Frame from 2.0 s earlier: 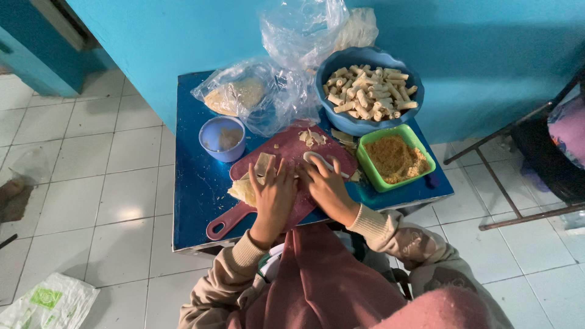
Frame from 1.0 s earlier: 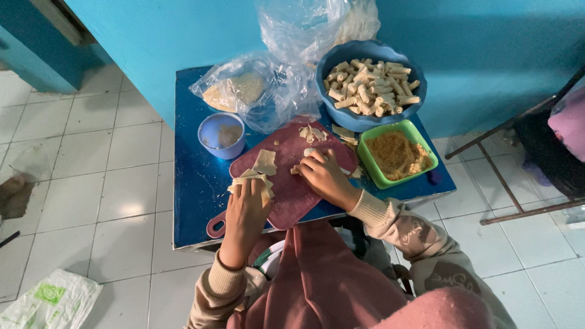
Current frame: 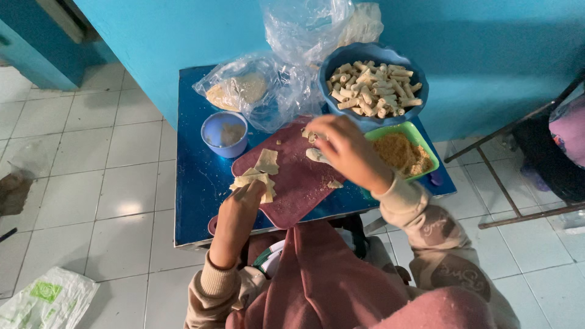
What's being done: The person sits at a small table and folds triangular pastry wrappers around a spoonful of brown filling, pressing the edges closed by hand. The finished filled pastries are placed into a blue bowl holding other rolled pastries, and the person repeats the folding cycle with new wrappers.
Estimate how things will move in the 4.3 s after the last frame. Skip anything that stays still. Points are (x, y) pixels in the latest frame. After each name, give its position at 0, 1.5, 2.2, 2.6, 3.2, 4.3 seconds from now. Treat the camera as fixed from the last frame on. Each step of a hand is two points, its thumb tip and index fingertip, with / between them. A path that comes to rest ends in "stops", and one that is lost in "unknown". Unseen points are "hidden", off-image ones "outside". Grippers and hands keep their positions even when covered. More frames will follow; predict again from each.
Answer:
white plastic spoon: (319, 156) (310, 168) (306, 168) (318, 152) (322, 157) (322, 157)
pastry wrapper: (245, 183) (303, 183) stops
left hand: (259, 194)/(261, 190) (292, 197)/(294, 186) (294, 194)/(295, 182) (294, 193)/(295, 185) (286, 194)/(287, 180) (292, 187)/(286, 182)
right hand: (318, 142)/(313, 130) (322, 171)/(309, 166) (311, 178)/(304, 172) (325, 163)/(324, 159) (384, 155)/(383, 146) (384, 148)/(388, 152)

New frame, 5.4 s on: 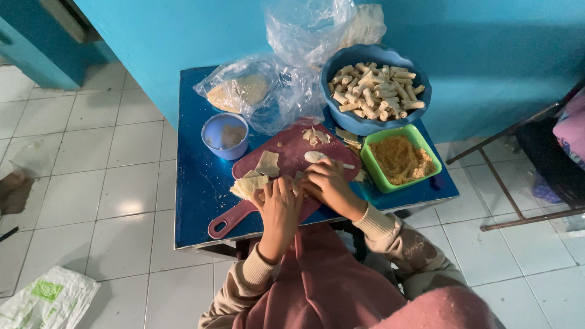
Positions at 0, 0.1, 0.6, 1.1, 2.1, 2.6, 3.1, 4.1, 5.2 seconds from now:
pastry wrapper: (298, 183) (300, 183) (304, 184) (301, 182) (300, 179) (300, 182) (300, 181) (295, 175) (375, 67)
left hand: (300, 189)/(290, 179) (298, 188)/(291, 179) (297, 187)/(292, 180) (299, 191)/(296, 182) (298, 190)/(293, 183) (296, 184)/(294, 178) (301, 187)/(296, 178) (285, 182)/(281, 162) (261, 201)/(260, 192)
right hand: (302, 189)/(301, 182) (303, 187)/(303, 179) (315, 184)/(319, 177) (308, 181)/(308, 177) (307, 189)/(304, 182) (305, 182)/(307, 176) (312, 190)/(302, 177) (305, 179)/(296, 162) (371, 107)/(369, 87)

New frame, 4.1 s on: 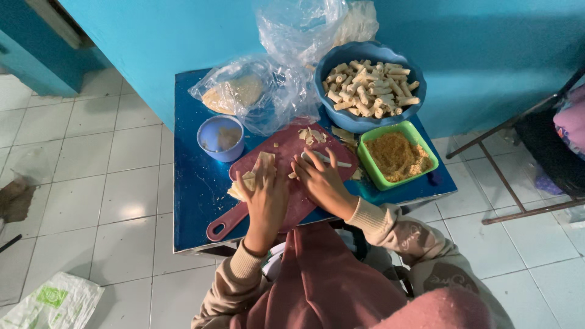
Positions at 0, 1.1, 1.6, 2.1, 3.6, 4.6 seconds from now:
white plastic spoon: (322, 159) (322, 159) (322, 159) (322, 159) (311, 156) (302, 163)
pastry wrapper: (293, 175) (370, 64) (373, 57) stops
pastry wrapper: hidden hidden (251, 182) (254, 183) (272, 169) (300, 181)
stack of pastry wrappers: (242, 187) (254, 189) (252, 189) (257, 193) (245, 188) (245, 188)
left hand: (284, 182)/(279, 162) (260, 202)/(259, 193) (268, 198)/(263, 192) (255, 193)/(257, 189) (276, 178)/(268, 177) (299, 195)/(298, 181)
right hand: (304, 179)/(294, 162) (367, 104)/(363, 85) (284, 196)/(277, 187) (278, 204)/(269, 194) (323, 167)/(311, 151) (316, 175)/(307, 168)

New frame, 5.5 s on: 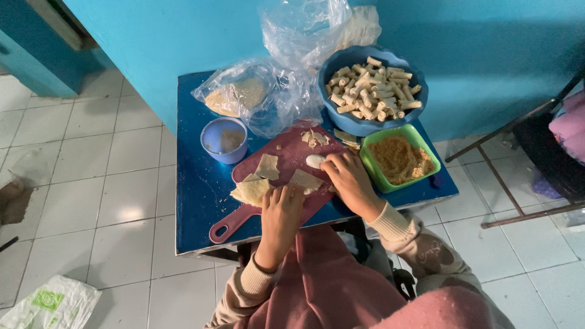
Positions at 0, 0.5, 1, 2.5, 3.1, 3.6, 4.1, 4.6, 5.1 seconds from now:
left hand: (302, 198)/(301, 188) (300, 201)/(300, 192) (286, 195)/(277, 187) (295, 192)/(286, 181) (299, 192)/(298, 188) (302, 200)/(296, 189) (298, 187)/(291, 187) (295, 182)/(290, 173) (296, 185)/(294, 177)
right hand: (332, 174)/(324, 166) (382, 164)/(385, 161) (386, 160)/(384, 159) (321, 182)/(316, 171) (309, 183)/(311, 177) (314, 198)/(303, 190) (306, 189)/(305, 181) (312, 183)/(306, 172) (312, 186)/(304, 175)

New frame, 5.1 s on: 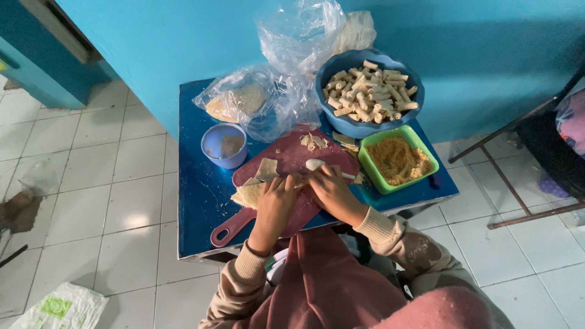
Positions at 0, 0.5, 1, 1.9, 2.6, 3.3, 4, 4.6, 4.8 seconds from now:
white plastic spoon: (320, 165) (320, 165) (320, 165) (320, 165) (320, 165) (320, 165) (310, 170) (304, 178) (306, 182)
pastry wrapper: hidden hidden hidden (256, 185) (261, 182) (260, 183) (307, 191) stops
stack of pastry wrappers: (247, 196) (247, 196) (247, 196) (258, 194) (264, 196) (263, 200) (253, 197) stops
left hand: (298, 189)/(296, 180) (293, 192)/(294, 177) (268, 191)/(266, 168) (269, 199)/(261, 193) (258, 182)/(253, 181) (253, 183)/(247, 182) (296, 196)/(295, 190) stops
right hand: (313, 189)/(305, 178) (311, 191)/(305, 180) (307, 177)/(296, 166) (331, 137)/(329, 119) (293, 212)/(281, 206) (294, 198)/(286, 192) (319, 174)/(317, 171) (320, 185)/(311, 176) (327, 195)/(313, 181)

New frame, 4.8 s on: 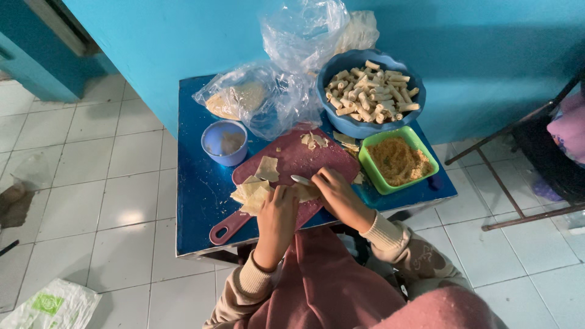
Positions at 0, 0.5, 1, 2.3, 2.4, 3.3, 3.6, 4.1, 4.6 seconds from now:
white plastic spoon: (306, 181) (311, 180) (316, 164) (326, 167) (326, 167) hidden hidden hidden hidden
right hand: (326, 195)/(312, 180) (324, 190)/(311, 182) (323, 175)/(316, 167) (384, 164)/(381, 160) (385, 162)/(383, 160) (307, 199)/(300, 190) (306, 195)/(308, 189) (319, 189)/(317, 179) (314, 187)/(318, 181)

